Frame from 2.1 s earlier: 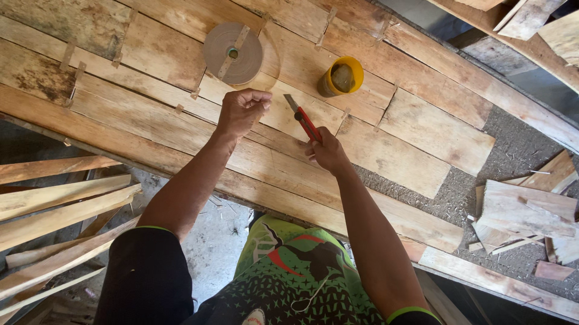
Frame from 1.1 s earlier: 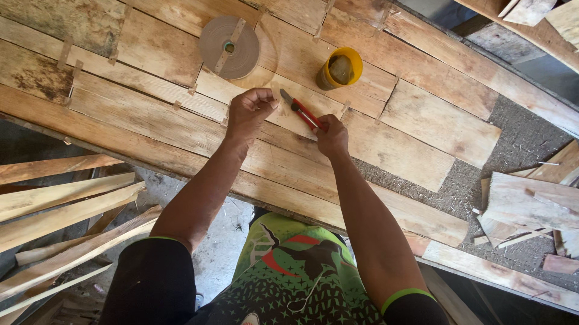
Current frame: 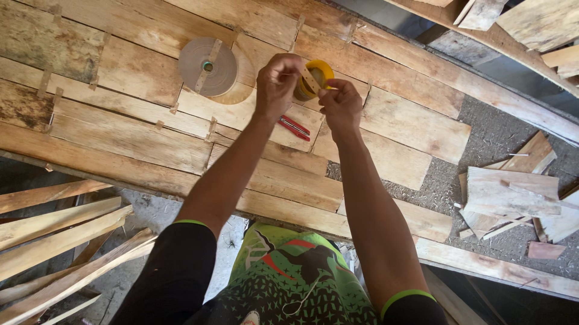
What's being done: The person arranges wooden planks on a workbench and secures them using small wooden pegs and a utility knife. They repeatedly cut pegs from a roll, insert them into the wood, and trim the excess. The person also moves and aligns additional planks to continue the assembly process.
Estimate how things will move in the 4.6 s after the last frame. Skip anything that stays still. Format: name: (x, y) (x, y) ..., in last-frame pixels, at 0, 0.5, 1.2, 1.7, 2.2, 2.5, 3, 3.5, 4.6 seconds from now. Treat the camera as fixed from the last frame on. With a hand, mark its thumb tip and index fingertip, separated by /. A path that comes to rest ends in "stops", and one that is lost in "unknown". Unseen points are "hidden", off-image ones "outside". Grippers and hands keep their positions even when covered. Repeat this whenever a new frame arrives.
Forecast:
strip of brown paper tape: (310, 81) (311, 78) (321, 84) (318, 87) (307, 87) (309, 71) (314, 78) (315, 85) (264, 196)
left hand: (299, 74)/(300, 67) (316, 80)/(282, 76) (314, 68)/(305, 60) (311, 77)/(301, 63) (299, 67)/(288, 56) (293, 60)/(275, 43) (304, 63)/(283, 44) (310, 76)/(271, 68) (264, 202)/(263, 200)
right hand: (320, 91)/(326, 84) (320, 88)/(336, 81) (332, 89)/(348, 82) (327, 102)/(340, 75) (307, 120)/(315, 76) (326, 89)/(333, 71) (324, 81)/(333, 76) (327, 88)/(342, 81) (292, 132)/(295, 116)

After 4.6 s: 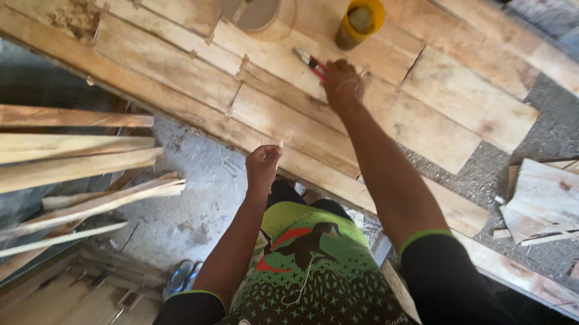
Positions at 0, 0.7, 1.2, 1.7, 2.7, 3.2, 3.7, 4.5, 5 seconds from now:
red utility knife: (316, 67) (360, 91) (385, 185) (386, 184) (372, 179) (486, 226) (477, 228) (471, 234) (423, 197)
strip of brown paper tape: (280, 146) (318, 179) (365, 188) (368, 191) (362, 189) (440, 204) (427, 224) (428, 235) (396, 208)
left hand: (279, 152)/(278, 151) (318, 183)/(318, 182) (357, 189)/(357, 190) (361, 192)/(362, 195) (360, 189)/(359, 196) (363, 197)/(365, 190) (377, 217)/(391, 199) (388, 218)/(395, 202) (392, 204)/(390, 207)
right hand: (322, 84)/(327, 67) (359, 109)/(369, 97) (374, 194)/(376, 184) (376, 192)/(382, 186) (369, 184)/(375, 177) (453, 207)/(459, 206) (443, 223)/(450, 220) (442, 231)/(448, 228) (410, 203)/(421, 198)

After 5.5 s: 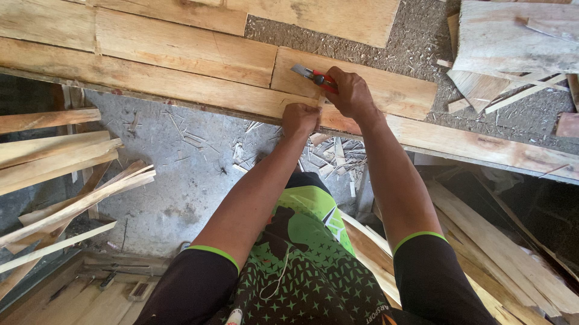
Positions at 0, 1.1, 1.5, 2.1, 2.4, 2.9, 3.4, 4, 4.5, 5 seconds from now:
red utility knife: (318, 79) (319, 80) (321, 80) (321, 80) (320, 83) (326, 71) (326, 91) (342, 83) (331, 101) (431, 113)
strip of brown paper tape: (320, 103) (321, 106) (322, 107) (320, 105) (320, 105) (321, 100) (319, 109) (319, 107) (316, 109) (320, 115)
left hand: (321, 108)/(319, 121) (322, 114)/(314, 121) (321, 120)/(308, 117) (320, 119)/(314, 92) (321, 119)/(315, 93) (321, 118)/(314, 91) (317, 115)/(317, 93) (312, 116)/(313, 90) (310, 115)/(310, 92) (292, 111)/(281, 78)
right hand: (323, 91)/(331, 82) (324, 93)/(332, 83) (326, 93)/(334, 84) (326, 92)/(333, 84) (323, 92)/(330, 84) (330, 83)/(337, 81) (322, 103)/(338, 95) (332, 96)/(346, 98) (328, 111)/(342, 111) (423, 117)/(434, 113)

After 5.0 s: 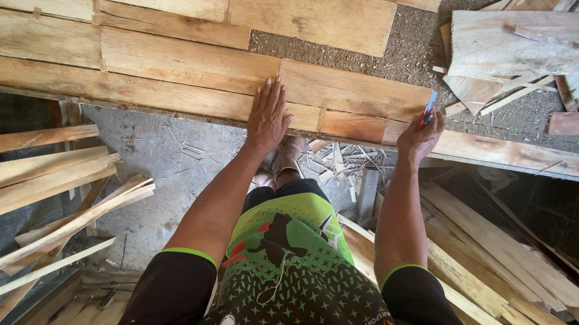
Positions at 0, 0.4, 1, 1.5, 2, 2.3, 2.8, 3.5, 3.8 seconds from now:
red utility knife: (428, 112) (436, 113) (397, 105) (330, 110) (438, 110) (436, 108) (425, 115) (371, 120) (348, 117)
left hand: (294, 115)/(282, 84) (294, 116)/(283, 85) (300, 119)/(296, 92) (306, 135)/(306, 108) (308, 136)/(307, 108) (308, 136)/(306, 108) (307, 138)/(305, 112) (225, 84)/(205, 52) (226, 70)/(210, 37)
right hand: (421, 116)/(432, 112) (424, 116)/(429, 116) (374, 113)/(382, 114) (324, 124)/(338, 121) (418, 113)/(428, 118) (417, 112)/(424, 119) (409, 119)/(420, 123) (357, 128)/(366, 126) (335, 124)/(344, 122)

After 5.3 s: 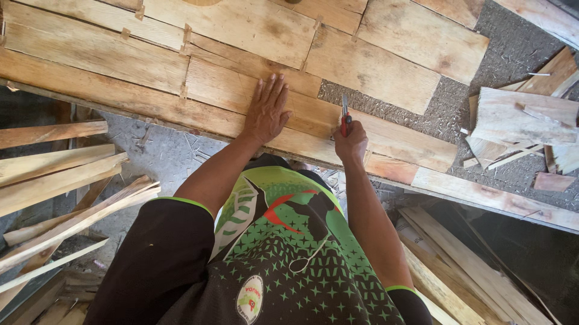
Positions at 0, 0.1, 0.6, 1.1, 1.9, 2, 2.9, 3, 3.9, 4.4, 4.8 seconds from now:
red utility knife: (346, 117) (345, 118) (347, 111) (324, 85) (320, 76) (314, 72) (261, 69) (261, 71) (264, 73) (266, 76) (270, 78)
left hand: (293, 112)/(286, 83) (292, 112)/(285, 83) (288, 113)/(283, 84) (287, 112)/(281, 82) (287, 113)/(263, 74) (288, 113)/(257, 73) (279, 101)/(249, 72) (278, 102)/(247, 72) (278, 104)/(228, 66) (278, 105)/(229, 66) (276, 106)/(237, 67)
right hand: (334, 129)/(344, 130) (334, 129)/(344, 129) (336, 122)/(348, 123) (318, 101)/(330, 92) (311, 90)/(323, 85) (312, 86)/(319, 81) (276, 72)/(266, 65) (275, 72)/(267, 66) (285, 74)/(272, 67) (287, 81)/(275, 73) (290, 82)/(280, 74)

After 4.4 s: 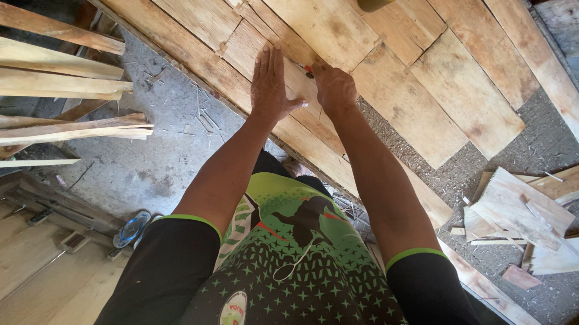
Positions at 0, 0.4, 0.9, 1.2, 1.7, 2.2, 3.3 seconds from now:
red utility knife: (308, 70) (311, 74) (315, 79) (317, 81) (323, 87) (330, 90) (346, 107)
left hand: (307, 105)/(276, 45) (305, 105)/(283, 49) (304, 102)/(290, 52) stops
right hand: (326, 85)/(318, 72) (329, 88)/(322, 75) (331, 92)/(324, 78) (332, 94)/(327, 83) (339, 99)/(332, 88) (345, 103)/(339, 93) (359, 118)/(353, 107)

